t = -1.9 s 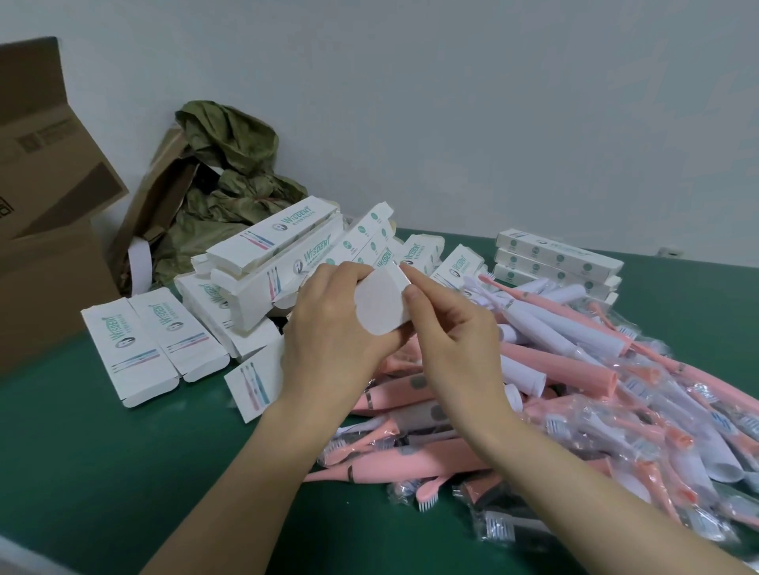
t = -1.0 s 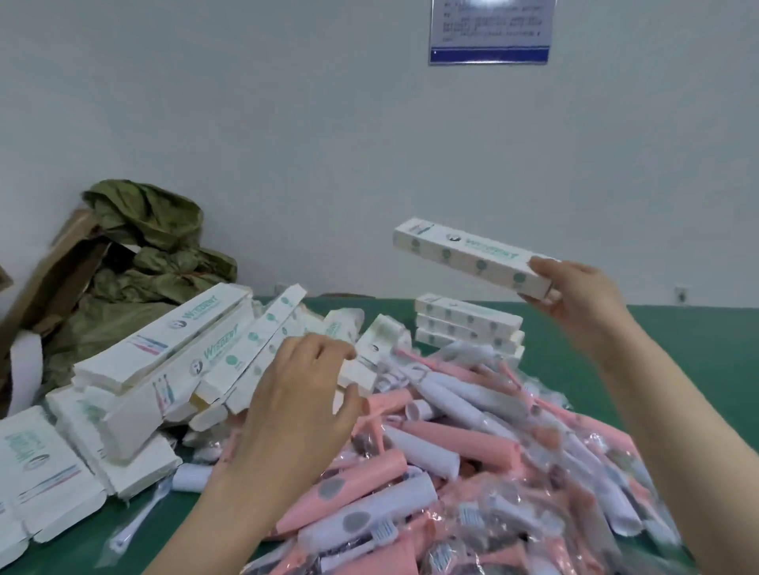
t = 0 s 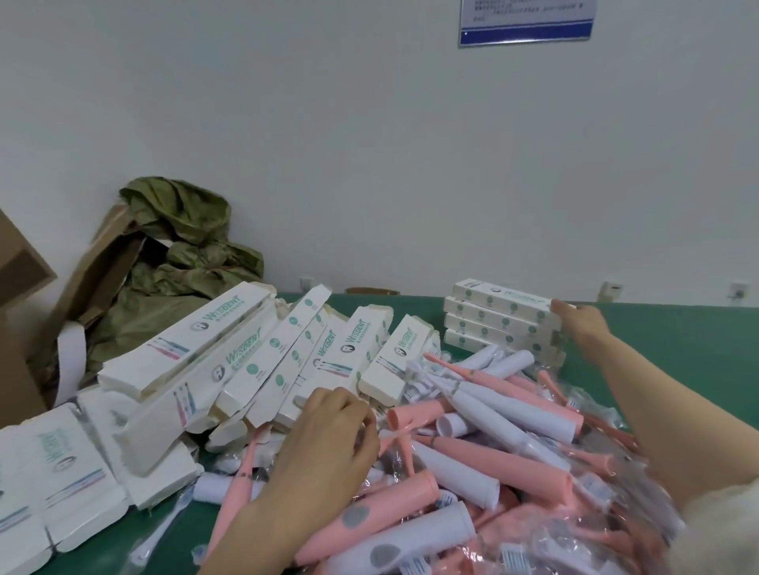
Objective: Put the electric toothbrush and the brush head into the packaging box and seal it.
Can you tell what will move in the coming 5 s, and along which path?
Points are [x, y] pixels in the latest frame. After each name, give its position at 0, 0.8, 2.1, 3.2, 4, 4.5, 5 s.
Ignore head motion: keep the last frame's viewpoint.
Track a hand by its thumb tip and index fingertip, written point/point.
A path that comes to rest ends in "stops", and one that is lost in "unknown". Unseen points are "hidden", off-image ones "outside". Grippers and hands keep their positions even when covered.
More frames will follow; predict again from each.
white toothbrush packaging box: [504, 302] [521, 319] stops
white toothbrush packaging box: [275, 350] [296, 350] [405, 282] [352, 303] [333, 350] [346, 317] [308, 382]
left hand: [376, 417]/[380, 415] [299, 394]/[275, 347] [420, 307]/[413, 249] [397, 313]/[339, 243] [246, 350]/[254, 319] [341, 370]/[302, 296] [320, 415]/[334, 332]
right hand: [554, 300]/[561, 319] [420, 360]/[414, 370] [449, 252]/[408, 224] [416, 283]/[380, 246] [395, 340]/[382, 351] [368, 328]/[374, 307] [378, 324]/[367, 357]

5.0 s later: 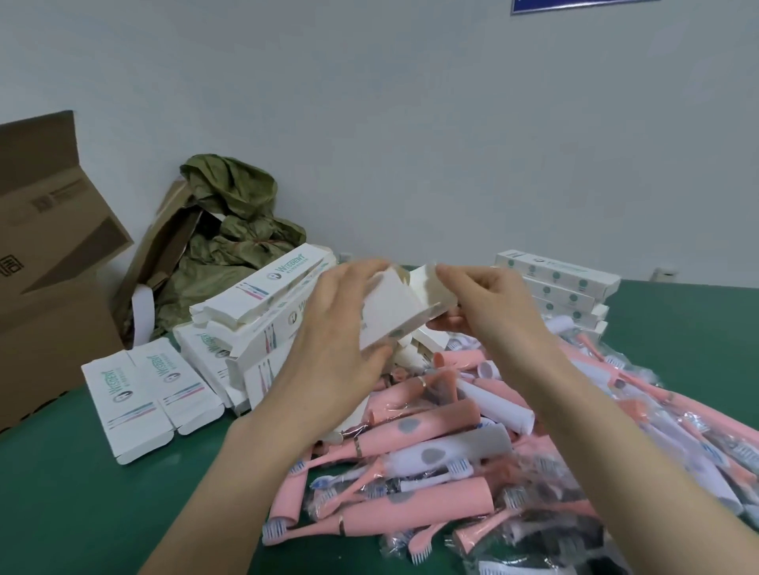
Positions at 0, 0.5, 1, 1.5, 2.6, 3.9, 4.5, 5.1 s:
white toothbrush packaging box: [377, 311] [399, 309] [403, 306] [374, 322] [380, 336] [369, 329] [372, 334] [374, 350]
pink electric toothbrush: [459, 359] [459, 359] [459, 359] [459, 359] [521, 284] [379, 335] hidden hidden
wrapped pink brush head: hidden hidden hidden hidden hidden hidden [449, 373] [397, 332]
left hand: [384, 341]/[401, 269] [427, 306]/[411, 301] [424, 323]/[407, 275] [386, 335]/[371, 302] [390, 356]/[381, 321] [393, 346]/[370, 295] [389, 352]/[372, 297] [396, 359]/[377, 305]
right hand: [433, 270]/[422, 299] [436, 276]/[439, 314] [437, 281]/[421, 294] [492, 323]/[481, 322] [515, 253]/[505, 226] [435, 289]/[424, 288] [438, 363]/[420, 358] [414, 325]/[428, 311]

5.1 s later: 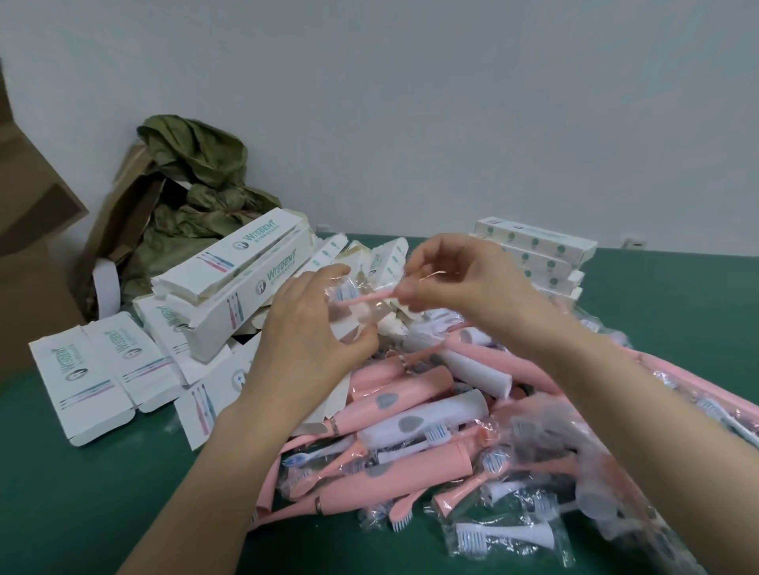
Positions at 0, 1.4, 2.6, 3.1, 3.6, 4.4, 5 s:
white toothbrush packaging box: [347, 318] [338, 306] [330, 294] [348, 311] [347, 310] [350, 310] [346, 296]
wrapped pink brush head: [370, 296] [345, 267] hidden hidden hidden hidden hidden
wrapped pink brush head: hidden hidden [408, 280] [383, 280] [379, 247] [364, 280] hidden
left hand: [371, 326]/[350, 270] [359, 318]/[338, 257] [360, 310]/[328, 241] [371, 326]/[347, 253] [373, 325]/[354, 264] [372, 326]/[348, 257] [376, 312]/[327, 231]
right hand: [388, 289]/[404, 274] [351, 257]/[360, 255] [423, 291]/[419, 296] [404, 272]/[399, 277] [354, 258]/[358, 258] [386, 251]/[393, 254] [378, 286]/[372, 296]

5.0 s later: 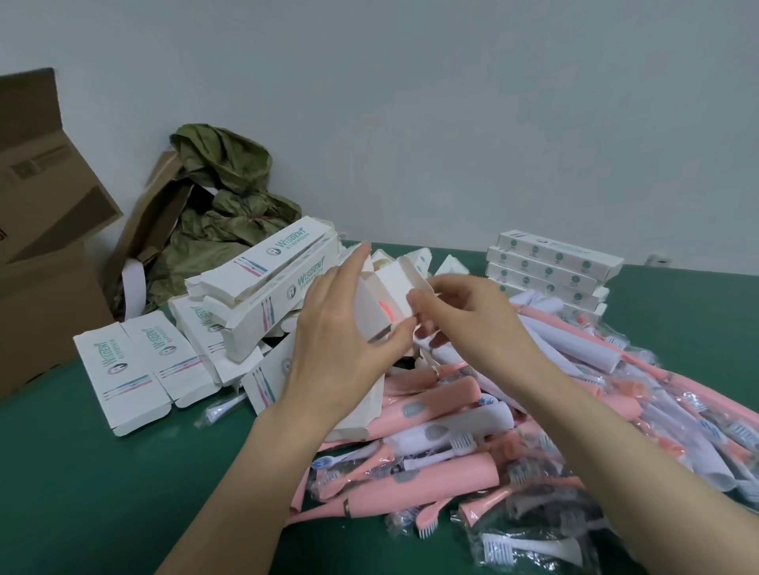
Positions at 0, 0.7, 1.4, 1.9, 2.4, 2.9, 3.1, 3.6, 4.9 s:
white toothbrush packaging box: [379, 302] [375, 304] [354, 315] [352, 311] [510, 225] [571, 232] [558, 233] stops
white toothbrush packaging box: [362, 409] [362, 409] [362, 409] [362, 409] [362, 409] [362, 409] [362, 409] [362, 409] [368, 250]
left hand: [411, 320]/[366, 240] [409, 303]/[386, 264] [392, 331]/[360, 277] [358, 333]/[346, 278] [445, 297]/[454, 242] [425, 321]/[434, 314] [423, 322]/[431, 316] [416, 315]/[425, 291] [348, 265]/[295, 214]
right hand: [412, 294]/[406, 304] [401, 289]/[372, 292] [395, 301]/[382, 264] [370, 333]/[372, 272] [564, 255]/[563, 208] [595, 251]/[620, 237] [582, 263]/[609, 239] [583, 231]/[603, 195] [467, 258]/[452, 271]

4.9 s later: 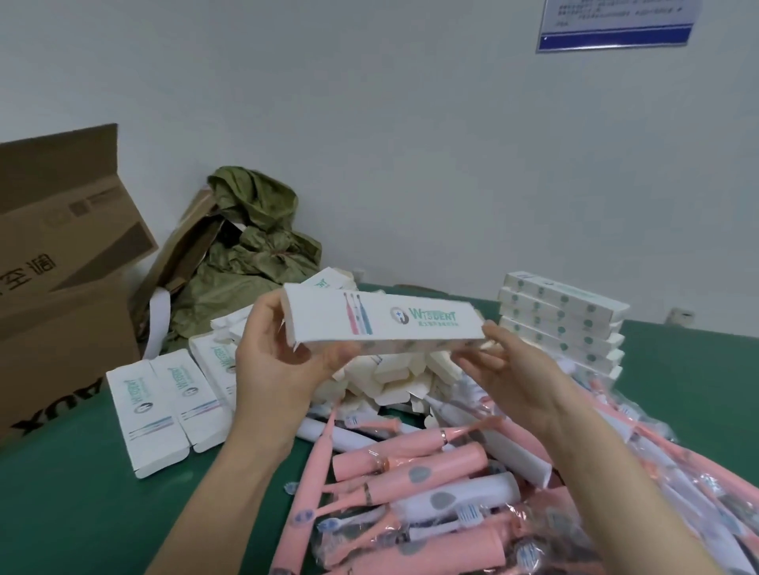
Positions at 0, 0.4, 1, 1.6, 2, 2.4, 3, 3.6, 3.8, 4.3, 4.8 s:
white toothbrush packaging box: [382, 320] [443, 317] [449, 326] [443, 330] [353, 316] [391, 355] [396, 378] [432, 364] [442, 364] [399, 344] [408, 364]
left hand: [363, 342]/[319, 290] [464, 333]/[449, 281] [481, 343]/[467, 280] [471, 344]/[461, 282] [420, 342]/[358, 268] [345, 396]/[312, 321] [390, 407]/[419, 337] [462, 364]/[441, 319] [459, 380]/[450, 319] [419, 347]/[403, 312] [420, 375]/[410, 343]
right hand: [476, 323]/[461, 333] [486, 277]/[453, 241] [480, 307]/[470, 257] [460, 311]/[469, 260] [493, 293]/[473, 290] [475, 327]/[463, 332] [441, 325]/[438, 353] [444, 336]/[436, 348] [449, 335]/[441, 328] [504, 451]/[527, 448] [486, 447]/[535, 461]

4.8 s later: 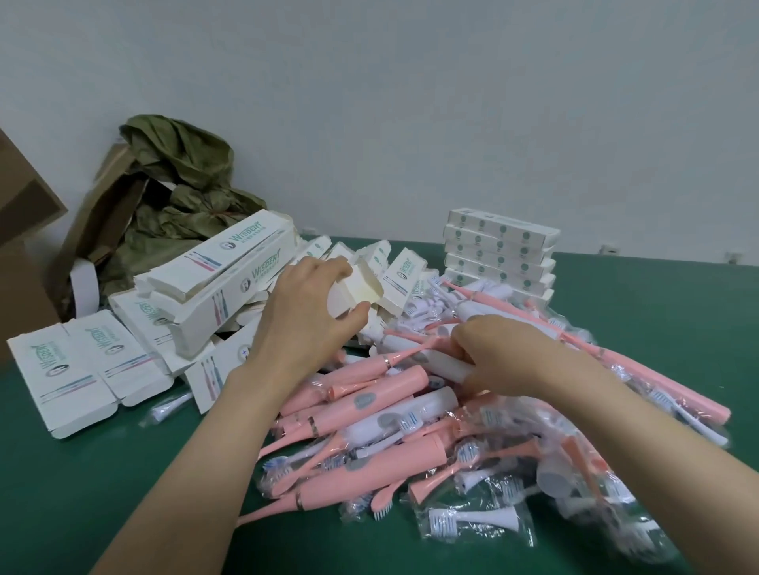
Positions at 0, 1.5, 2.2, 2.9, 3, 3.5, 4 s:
white toothbrush packaging box: [346, 292] [342, 262] [324, 276] [325, 281] [323, 286] [340, 292] [328, 289]
white electric toothbrush: [445, 362] [381, 230] [329, 286] hidden hidden hidden hidden
wrapped white brush head: hidden hidden hidden [387, 220] [338, 261] [360, 268] [337, 264]
left hand: [360, 303]/[348, 272] [370, 273]/[339, 225] [351, 283]/[318, 233] [358, 297]/[319, 246] [357, 300]/[325, 249] [369, 310]/[337, 252] [362, 302]/[327, 249]
right hand: [426, 363]/[471, 369] [401, 206]/[405, 178] [434, 305]/[417, 309] [392, 242]/[378, 242] [347, 273]/[326, 277] [359, 256]/[344, 261] [339, 261]/[344, 251]

